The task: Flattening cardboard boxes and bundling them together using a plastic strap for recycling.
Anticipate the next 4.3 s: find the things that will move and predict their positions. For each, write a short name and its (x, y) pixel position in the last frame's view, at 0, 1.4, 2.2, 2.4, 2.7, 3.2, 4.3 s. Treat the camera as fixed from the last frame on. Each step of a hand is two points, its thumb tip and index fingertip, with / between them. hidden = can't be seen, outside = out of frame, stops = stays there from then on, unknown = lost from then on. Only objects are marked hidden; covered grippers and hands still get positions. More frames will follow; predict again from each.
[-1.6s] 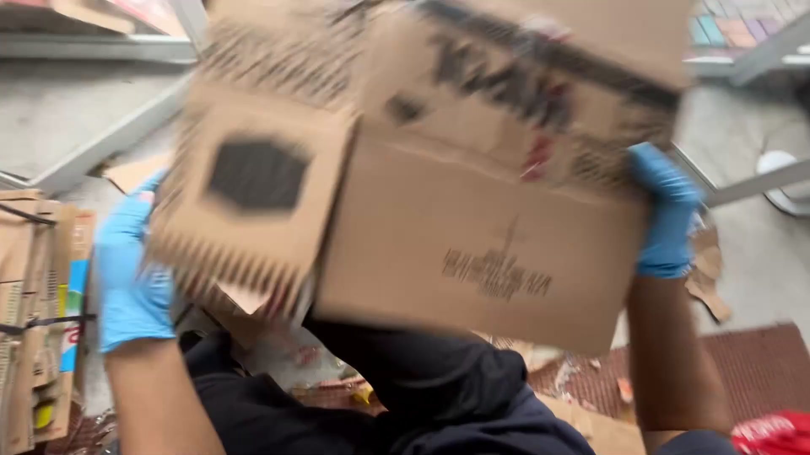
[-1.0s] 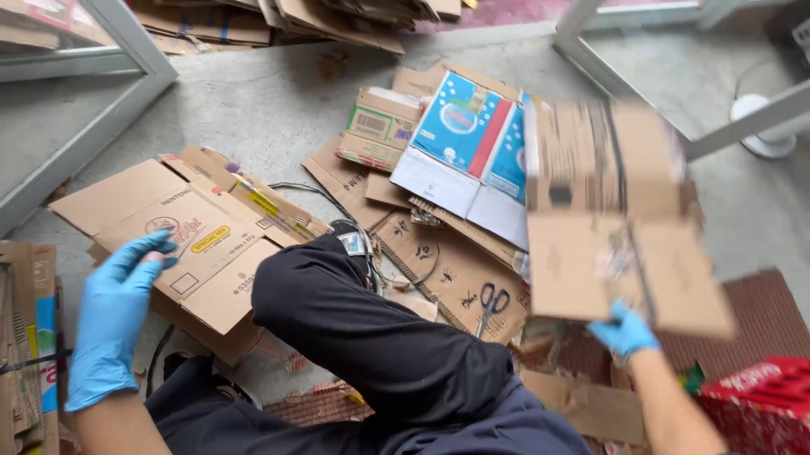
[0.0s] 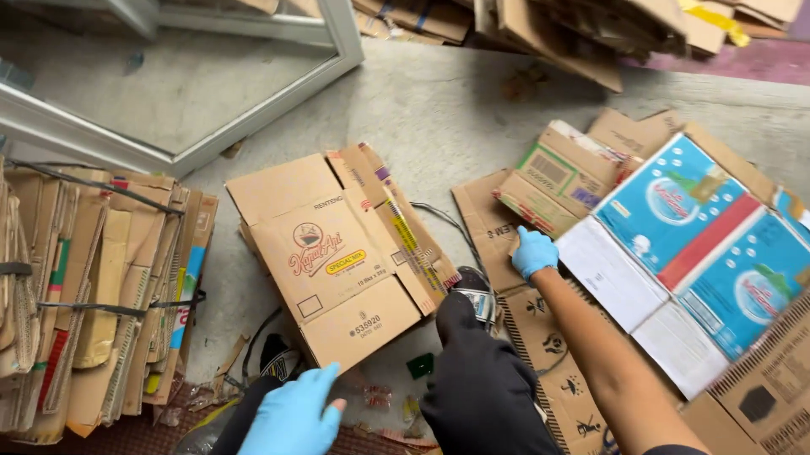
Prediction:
flattened Ekonomi box with green print: (557, 181) (430, 70) (323, 250) (328, 252) stops
left hand: (337, 401)/(331, 369) (426, 429)/(429, 405) (406, 449)/(403, 416) (407, 450)/(407, 418) (409, 449)/(408, 415) (418, 444)/(417, 412) (417, 449)/(420, 424)
right hand: (520, 252)/(518, 230) (542, 140)/(563, 138) (421, 304)/(390, 294) (382, 306)/(393, 274) (381, 292)/(409, 261) (383, 291)/(409, 268) (392, 273)/(415, 273)

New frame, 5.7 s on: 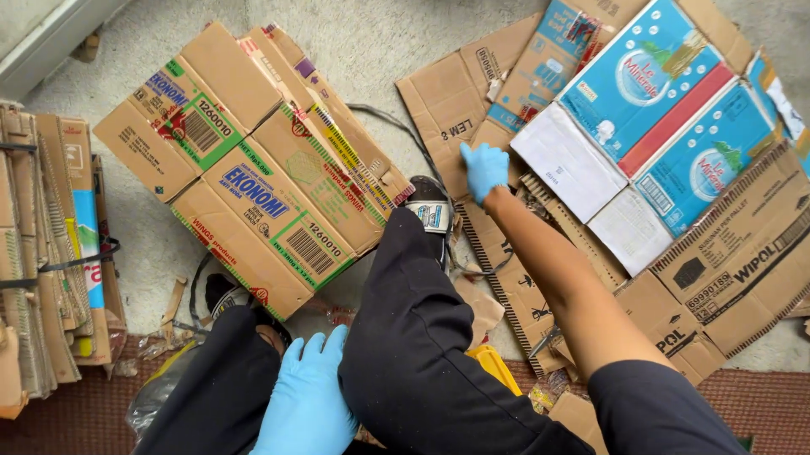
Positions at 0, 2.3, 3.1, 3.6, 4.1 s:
flattened So Klin box with blue print: (551, 66) (557, 119) (409, 230) (436, 228) (439, 241)
left hand: (343, 388)/(340, 327) (101, 410)/(2, 440) (195, 432)/(166, 443) outside/(210, 416) (103, 454)/(115, 395)
right hand: (483, 170)/(466, 149) outside (415, 452)/(414, 430) outside outside

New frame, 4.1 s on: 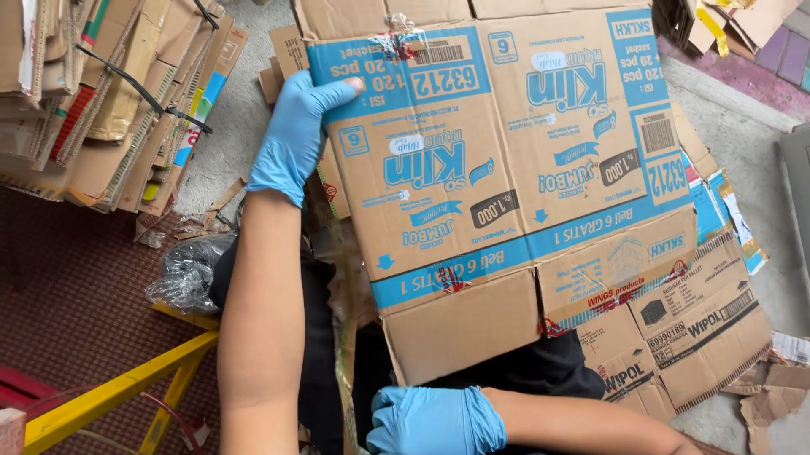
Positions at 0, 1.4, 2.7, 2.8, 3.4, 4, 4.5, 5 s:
flattened So Klin box with blue print: (494, 171) (482, 165) (483, 174) (486, 170) (506, 172) (516, 197) (459, 157) (419, 177)
long torn strip of tape and cardboard: (344, 316) (448, 333) (461, 348) (482, 360) (524, 381) (572, 410) outside hidden
left hand: (362, 83)/(368, 67) (356, 78)/(357, 69) (370, 82)/(369, 74) (401, 125)/(414, 104) (408, 166)/(410, 158) (391, 200)/(403, 179) (342, 135)/(348, 93) (269, 192)/(258, 142)
right hand: (391, 454)/(400, 444) (555, 336)/(536, 313) (557, 336)/(557, 332) (581, 344)/(575, 337) (643, 353)/(652, 374) (740, 430)/(742, 441) outside (696, 322)/(696, 310)

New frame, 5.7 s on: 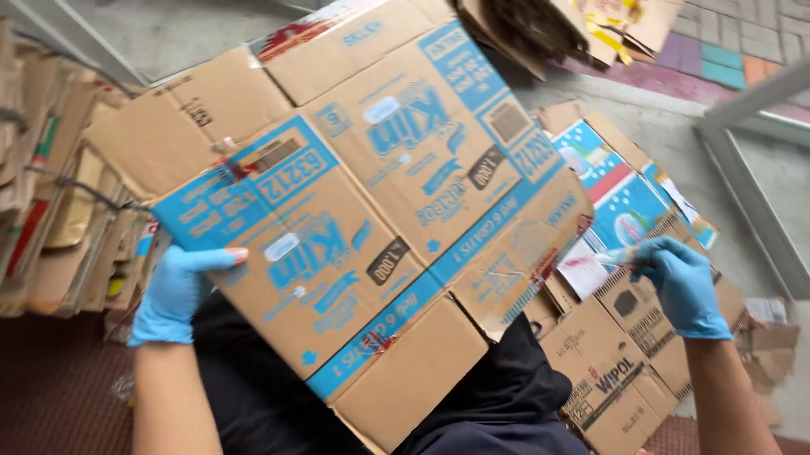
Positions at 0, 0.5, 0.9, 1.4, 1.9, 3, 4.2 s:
flattened So Klin box with blue print: (361, 215) (351, 206) (350, 203) (354, 201) (359, 216) (370, 86) (317, 135)
short strip of clear packing tape: (607, 257) (602, 283) (580, 252) (575, 233) hidden hidden hidden
left hand: (247, 253)/(247, 216) (241, 251)/(222, 208) (241, 253)/(222, 206) (241, 252)/(221, 201) (246, 252)/(241, 220) (199, 207)/(198, 170) (162, 198)/(159, 194)
right hand: (649, 260)/(642, 257) (603, 270)/(590, 271) (627, 249)/(582, 246) (598, 247)/(599, 236) (552, 284)/(543, 245) (469, 114)/(459, 81) (475, 198)/(459, 191)

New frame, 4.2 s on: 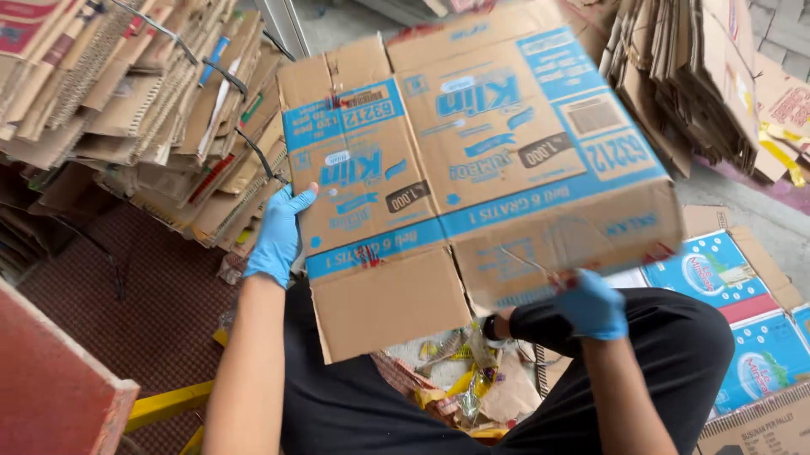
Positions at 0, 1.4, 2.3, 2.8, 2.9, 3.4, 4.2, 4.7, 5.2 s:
flattened So Klin box with blue print: (462, 171) (437, 137) (446, 207) (425, 182) (428, 185) (444, 158) (418, 171) (432, 99) (433, 216)
left hand: (333, 186)/(326, 181) (454, 175)/(420, 138) (493, 234)/(444, 175) (384, 221)/(378, 179) (403, 212)/(388, 181) (392, 205)/(377, 173) (330, 256)/(313, 204) (368, 127)/(295, 72) (445, 307)/(442, 276)
right hand: (586, 275)/(570, 263) (449, 257)/(444, 239) (451, 215)/(464, 172) (515, 168)/(500, 171) (518, 176)/(510, 181) (551, 163)/(548, 167) (625, 169)/(582, 174) (551, 54)/(544, 95) (458, 191)/(472, 205)

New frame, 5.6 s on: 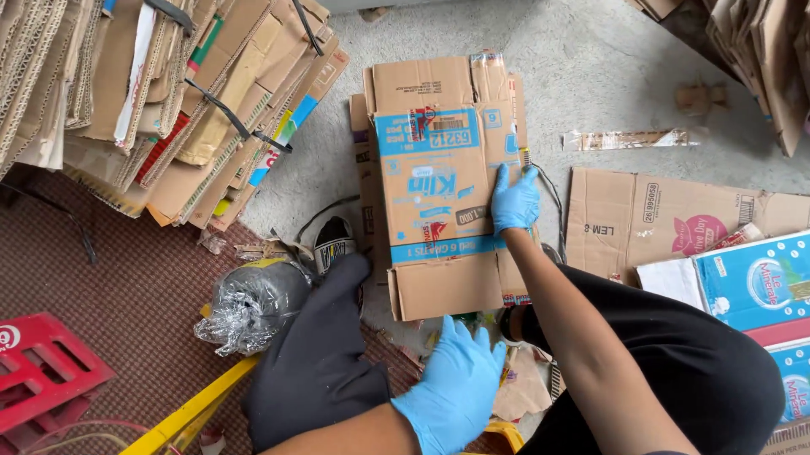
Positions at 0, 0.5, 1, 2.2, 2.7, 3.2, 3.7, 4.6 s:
flattened So Klin box with blue print: (447, 187) (440, 184) (435, 173) (439, 172) (451, 172) (440, 172) stops
black plastic strap: (553, 196) (553, 196) (553, 196) (553, 196) (553, 196) (553, 196) (548, 187) (487, 159)
left hand: (484, 380)/(500, 341) (504, 396)/(518, 362) (491, 406)/(501, 365) (454, 355)/(458, 319) (477, 311)/(484, 277) (328, 219)/(334, 200) (343, 265)/(334, 254) (416, 190)/(408, 181)
right hand: (502, 166)/(528, 171) (412, 211)/(440, 165) (408, 198)/(439, 156) (413, 198)/(441, 155) (496, 159)/(512, 133) (600, 225)/(590, 223) (554, 251)/(562, 250) (623, 178)/(616, 169)

